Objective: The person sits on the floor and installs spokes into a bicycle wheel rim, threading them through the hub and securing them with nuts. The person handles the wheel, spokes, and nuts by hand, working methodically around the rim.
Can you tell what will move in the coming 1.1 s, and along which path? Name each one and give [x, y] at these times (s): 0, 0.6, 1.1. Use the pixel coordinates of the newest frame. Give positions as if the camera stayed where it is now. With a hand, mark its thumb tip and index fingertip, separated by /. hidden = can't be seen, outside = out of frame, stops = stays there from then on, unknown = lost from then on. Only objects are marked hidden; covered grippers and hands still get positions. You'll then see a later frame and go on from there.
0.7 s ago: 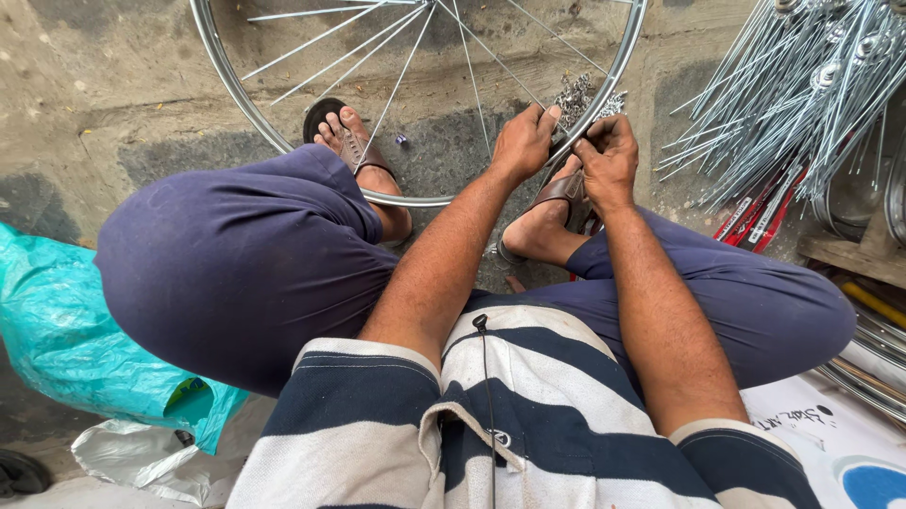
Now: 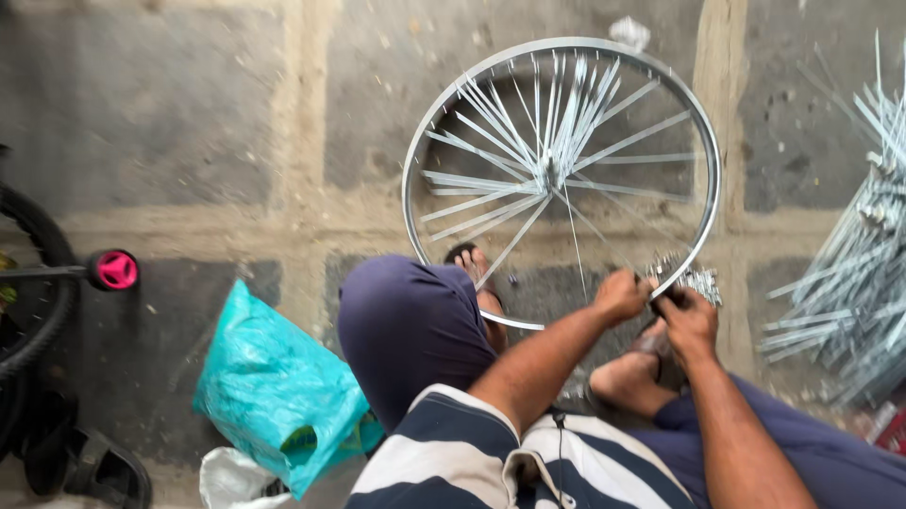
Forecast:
silver bicycle wheel with spokes: [558, 181] [572, 181] [582, 209]
left hand: [656, 281]/[640, 287] [664, 276]/[644, 283] [672, 318]/[660, 324]
right hand: [658, 296]/[660, 288] [668, 294]/[673, 286] [736, 321]/[743, 320]

